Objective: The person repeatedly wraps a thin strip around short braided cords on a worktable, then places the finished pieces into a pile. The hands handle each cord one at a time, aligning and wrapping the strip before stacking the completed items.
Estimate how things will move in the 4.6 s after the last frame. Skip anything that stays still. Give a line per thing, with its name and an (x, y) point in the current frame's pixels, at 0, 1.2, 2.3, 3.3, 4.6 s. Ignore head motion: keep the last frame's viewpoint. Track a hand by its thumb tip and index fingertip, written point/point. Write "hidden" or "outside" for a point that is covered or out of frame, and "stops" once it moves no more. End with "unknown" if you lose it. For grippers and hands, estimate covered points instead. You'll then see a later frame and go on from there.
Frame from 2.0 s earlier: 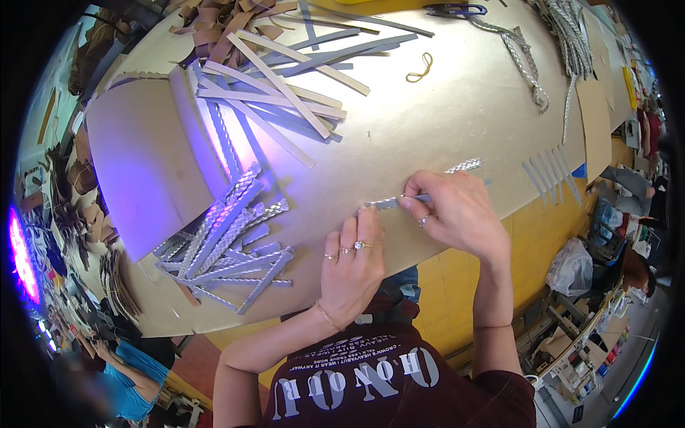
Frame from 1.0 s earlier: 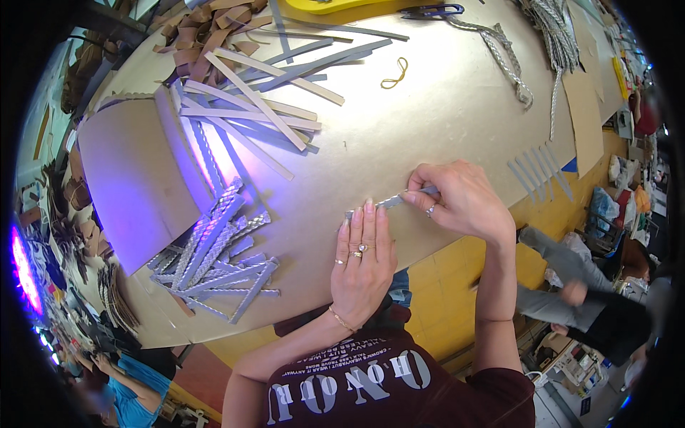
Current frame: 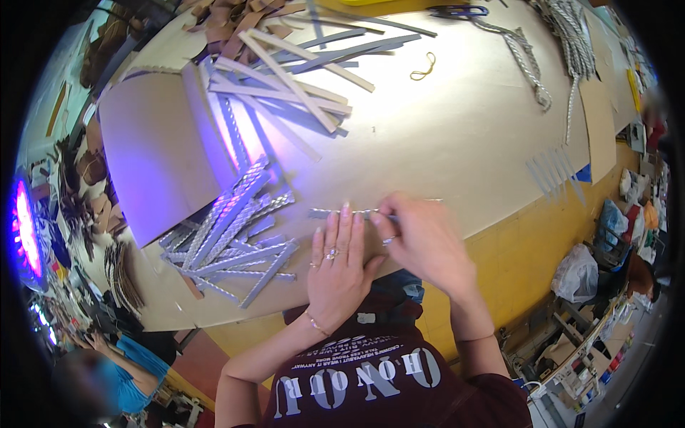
left hand: (375, 257)/(355, 215) (390, 241)/(354, 210) (386, 243)/(376, 208) (377, 240)/(388, 206) (388, 240)/(396, 205)
right hand: (380, 217)/(390, 216) (396, 204)/(409, 206) (394, 207)/(406, 208) (411, 208)/(423, 212) (425, 218)/(433, 218)

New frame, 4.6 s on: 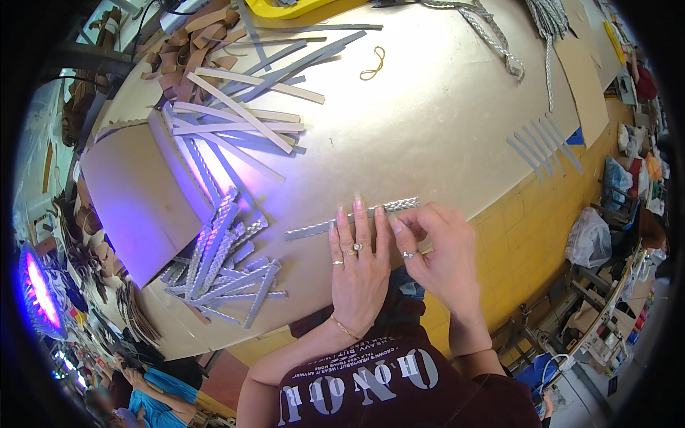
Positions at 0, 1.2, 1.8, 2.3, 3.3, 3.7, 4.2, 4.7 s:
silver braided cord: (351, 216) (351, 218) (350, 217) (353, 206) (256, 279) hidden hidden hidden
thin grey strip: (351, 220) (351, 222) (350, 221) (353, 209) (257, 280) hidden hidden hidden
left hand: (374, 245)/(375, 209) (375, 244)/(386, 210) (370, 244)/(387, 208) (377, 228)/(373, 196) (283, 278)/(262, 269) (352, 248)/(341, 231) (356, 253)/(349, 230) (364, 259)/(361, 235)
right hand: (403, 219)/(411, 218) (416, 205)/(424, 208) (426, 203)/(438, 191) (426, 194)/(431, 187) (380, 170)/(381, 162) (372, 168)/(374, 160) (381, 144)/(385, 145) (420, 86)/(432, 74)

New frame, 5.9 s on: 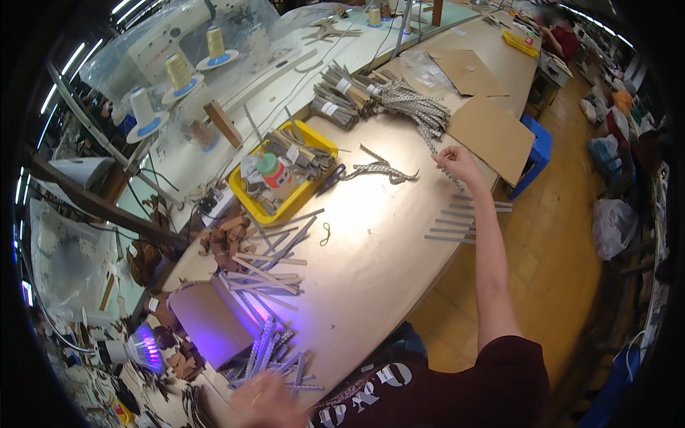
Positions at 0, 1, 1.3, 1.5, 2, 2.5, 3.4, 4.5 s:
silver braided cord: (444, 166) (364, 267) (364, 267) (364, 270) (381, 237) (442, 154) stops
bunch of silver braided cords: hidden hidden hidden hidden hidden hidden (402, 105) (415, 121)
left hand: (311, 392)/(307, 379) (368, 318)/(348, 287) (388, 289)/(376, 261) (386, 291)/(375, 264) (377, 334)/(363, 311) (377, 336)/(361, 314) (403, 274)/(407, 245) (402, 132)/(405, 113)
right hand: (430, 159)/(436, 163) (449, 240)/(455, 233) (448, 242)/(454, 233) (424, 252)/(426, 237) (411, 242)/(417, 236) (390, 151)/(399, 148) (423, 121)/(426, 108) (451, 117)/(449, 114)

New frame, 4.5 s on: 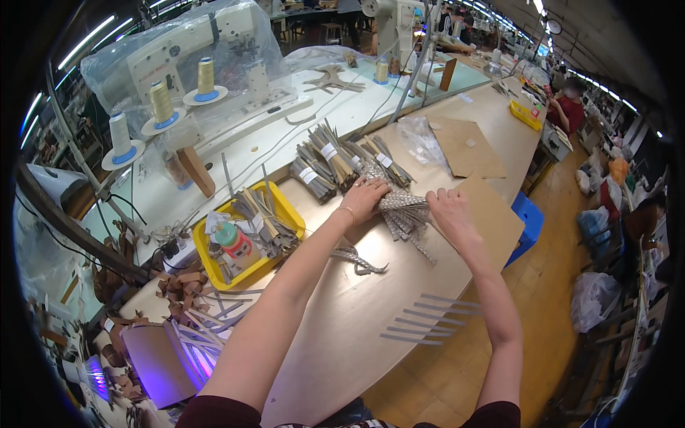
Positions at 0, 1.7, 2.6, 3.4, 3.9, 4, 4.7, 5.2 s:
bunch of silver braided cords: (398, 200) (325, 321) stops
silver braided cord: hidden hidden (326, 377) (322, 373) (311, 381) (308, 387) (312, 385) (316, 383)
thin grey strip: (410, 339) (409, 334) (378, 362) (343, 390) (298, 391) (295, 394) stops
left hand: (383, 210)/(389, 190) (299, 322)/(297, 316) (326, 408)/(313, 383) (299, 398)/(302, 383) (289, 401)/(290, 389) (290, 400)/(290, 389) (288, 396)/(280, 394) (300, 417)/(291, 405)
right hand: (437, 204)/(436, 201) (414, 334)/(423, 327) (389, 361)/(397, 359) (343, 385)/(349, 381) (315, 388)/(313, 382) (312, 386)/(313, 382) (301, 385)/(309, 384) (302, 396)/(308, 393)

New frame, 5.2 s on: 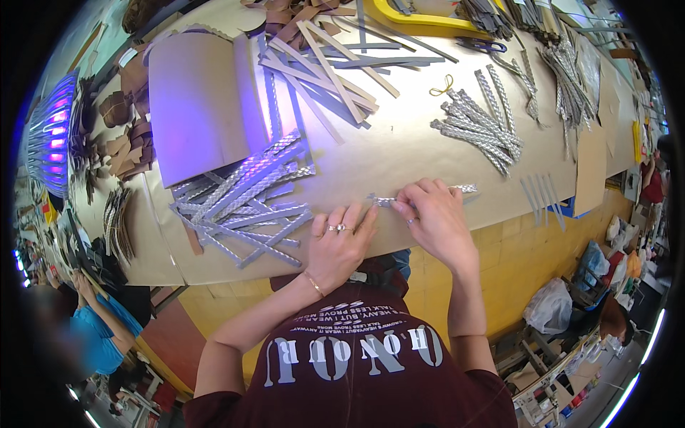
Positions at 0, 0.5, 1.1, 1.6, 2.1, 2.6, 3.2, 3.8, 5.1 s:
thin grey strip: (407, 203) (409, 204) (414, 205) (420, 205) (423, 204) (420, 203) (421, 202) (421, 199) (416, 202)
left hand: (368, 231)/(372, 211) (367, 230)/(372, 212) (363, 229)/(373, 205) (361, 231)/(371, 204) (394, 245)/(396, 205) (397, 235)/(397, 201) (417, 238)/(411, 199) (417, 237)/(410, 197) (427, 233)/(433, 195)
right hand: (398, 205)/(404, 204) (394, 203)/(399, 202) (398, 204)/(405, 203) (411, 203)/(415, 204) (417, 201)/(426, 201) (429, 199)/(434, 199) (432, 197)/(443, 198) (453, 193)/(460, 198) (464, 197)/(468, 203)

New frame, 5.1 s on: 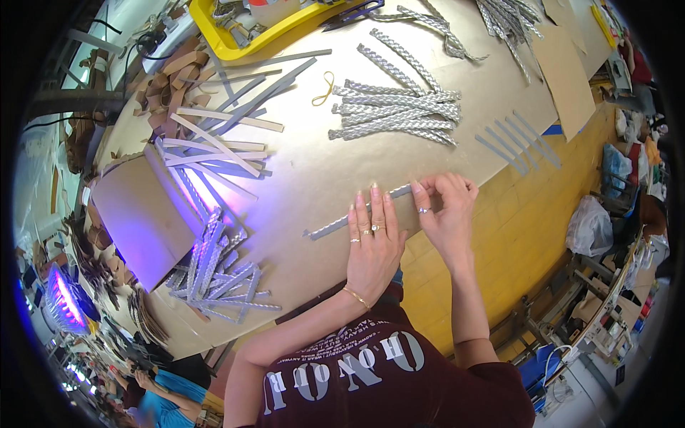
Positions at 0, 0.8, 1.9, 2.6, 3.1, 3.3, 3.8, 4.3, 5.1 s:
silver braided cord: (367, 207) (366, 207) (354, 205) (288, 236) (285, 245) (268, 236) (353, 212) (358, 214) (361, 218)
thin grey strip: (367, 211) (366, 211) (355, 210) (287, 237) (285, 247) (268, 238) (353, 216) (358, 217) (361, 222)
left hand: (398, 233)/(383, 196) (399, 225)/(390, 193) (353, 252)/(318, 216) (288, 253)/(299, 218) (286, 259)/(299, 231) (282, 242)/(285, 212) (363, 282)/(360, 251) (404, 248)/(393, 207) (404, 247)/(400, 208)
right hand: (414, 187)/(423, 190) (414, 186)/(431, 181) (407, 188)/(412, 174) (346, 263)/(341, 260) (336, 275)/(332, 280) (331, 255)/(333, 245) (391, 199)/(399, 179) (414, 197)/(422, 191) (413, 198)/(420, 193)

